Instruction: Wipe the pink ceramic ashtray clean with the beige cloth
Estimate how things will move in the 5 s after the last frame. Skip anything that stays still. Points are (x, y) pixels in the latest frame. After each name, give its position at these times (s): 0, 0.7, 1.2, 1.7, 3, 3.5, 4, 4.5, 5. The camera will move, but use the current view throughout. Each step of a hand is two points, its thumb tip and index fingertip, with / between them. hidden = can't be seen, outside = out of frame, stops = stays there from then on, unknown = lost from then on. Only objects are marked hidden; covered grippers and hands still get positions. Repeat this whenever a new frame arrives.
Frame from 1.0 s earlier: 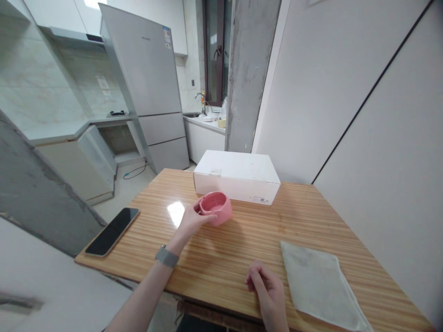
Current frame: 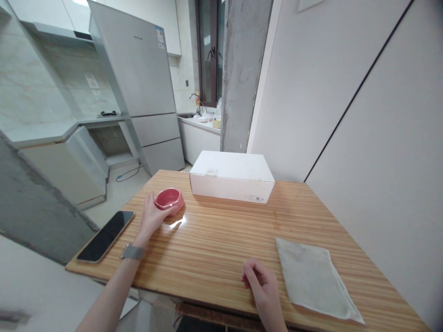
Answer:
beige cloth: (314, 279) (318, 281) (219, 238) (156, 246) (154, 242) stops
left hand: (176, 205)/(160, 191) (298, 272)/(282, 276) (203, 234)/(201, 231) (140, 241)/(141, 238) (237, 260)/(240, 267) stops
right hand: (245, 264)/(244, 281) (227, 283)/(232, 317) (227, 281)/(231, 311) (233, 272)/(231, 298) (236, 258)/(231, 262) stops

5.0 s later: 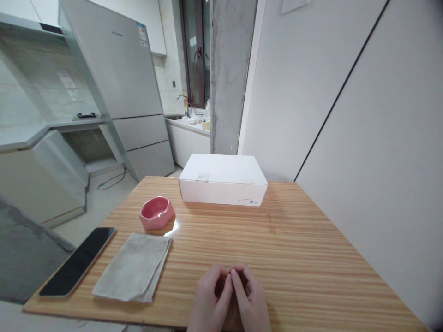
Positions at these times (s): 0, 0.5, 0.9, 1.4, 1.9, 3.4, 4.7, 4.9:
pink ceramic ashtray: (156, 213) (156, 213) (156, 213) (156, 213) (156, 213) hidden (226, 214) (227, 215)
right hand: (232, 272)/(227, 275) (232, 272)/(227, 275) (232, 272)/(227, 275) (232, 272)/(227, 276) (232, 272)/(227, 276) (231, 272)/(226, 280) (230, 275)/(224, 286) (229, 276)/(224, 287)

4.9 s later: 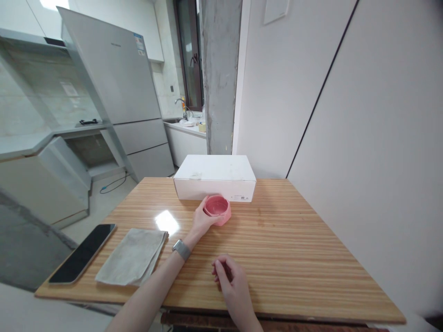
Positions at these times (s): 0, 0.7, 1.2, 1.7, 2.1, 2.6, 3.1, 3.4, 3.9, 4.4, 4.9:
beige cloth: (134, 256) (134, 256) (133, 254) (207, 250) (221, 249) (222, 252) (237, 238) (261, 214) (239, 207) (241, 201) (224, 203)
left hand: (222, 217)/(210, 196) (178, 249)/(173, 236) (149, 274)/(152, 260) (223, 277)/(228, 263) (234, 281)/(238, 279) (240, 283)/(243, 293) (256, 298)/(268, 294) (219, 228)/(215, 202) (221, 223)/(217, 197) (222, 221)/(210, 193) (227, 228)/(214, 196)
right hand: (216, 261)/(213, 272) (216, 262)/(213, 273) (223, 252)/(219, 261) (229, 242)/(220, 246) (238, 244)/(229, 251) (239, 249)/(228, 256) (253, 237)/(244, 241) (271, 215)/(269, 209) (242, 206)/(243, 203) (245, 204)/(243, 203) (230, 218)/(227, 203)

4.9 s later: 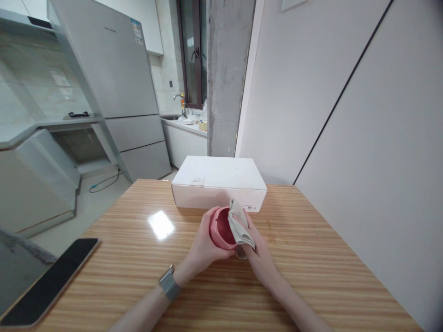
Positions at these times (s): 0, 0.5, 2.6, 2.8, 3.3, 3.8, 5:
beige cloth: (240, 226) (241, 228) (237, 228) (236, 228) (237, 229) (235, 233) (237, 236)
left hand: (236, 249)/(220, 208) (236, 248)/(223, 209) (225, 221)/(229, 220) (225, 223)/(226, 223) (224, 224)/(225, 223) (224, 221)/(227, 218) (216, 217)/(227, 214)
right hand: (240, 236)/(235, 217) (239, 237)/(232, 219) (241, 243)/(229, 219) (238, 242)/(227, 223) (237, 244)/(227, 235) (238, 244)/(228, 226) (229, 229)/(224, 240)

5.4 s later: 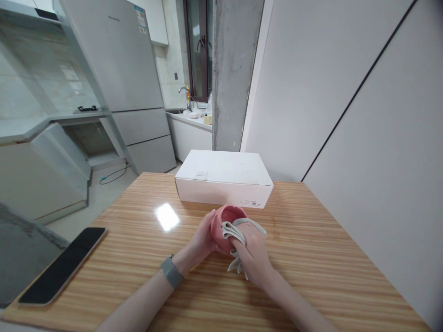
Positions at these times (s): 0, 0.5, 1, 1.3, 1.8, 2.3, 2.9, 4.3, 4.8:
pink ceramic ashtray: (228, 228) (230, 230) (233, 219) (233, 224) (230, 229) (233, 226) (232, 229) (231, 233) (232, 229)
beige cloth: (240, 240) (244, 240) (244, 238) (243, 241) (245, 240) (247, 239) (246, 243) (250, 244) (253, 241)
left hand: (218, 212)/(233, 215) (222, 213)/(236, 216) (236, 230)/(230, 214) (221, 210)/(242, 213) (221, 214)/(237, 221) (229, 220)/(239, 218) (222, 216)/(237, 224) (222, 217)/(239, 221) (232, 231)/(225, 209)
right hand: (232, 232)/(227, 240) (238, 229)/(232, 240) (241, 223)/(235, 233) (239, 228)/(234, 236) (238, 228)/(233, 235) (240, 226)/(235, 233) (238, 229)/(234, 236) (235, 229)/(242, 244) (239, 226)/(243, 239)

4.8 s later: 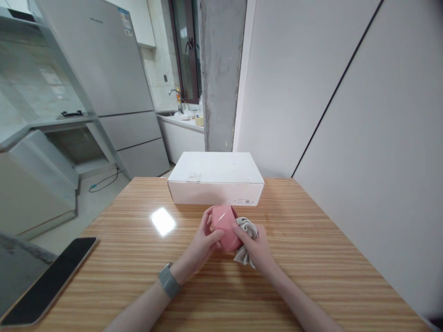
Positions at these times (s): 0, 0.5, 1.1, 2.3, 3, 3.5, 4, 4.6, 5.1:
pink ceramic ashtray: (226, 228) (228, 231) (222, 235) hidden (221, 236) (223, 229) (228, 228) (221, 233) (221, 240)
beige cloth: (246, 238) (248, 238) (241, 241) (236, 232) (236, 238) (239, 232) (242, 231) (236, 234) (239, 244)
left hand: (226, 229)/(219, 208) (218, 220)/(219, 206) (214, 215)/(235, 226) unknown
right hand: (232, 224)/(237, 236) (234, 223)/(242, 237) (225, 236)/(232, 245) (220, 253)/(227, 250) (226, 247)/(229, 259) (222, 248)/(230, 250) (223, 243)/(231, 250) (215, 251)/(227, 255) (219, 260)/(232, 266)

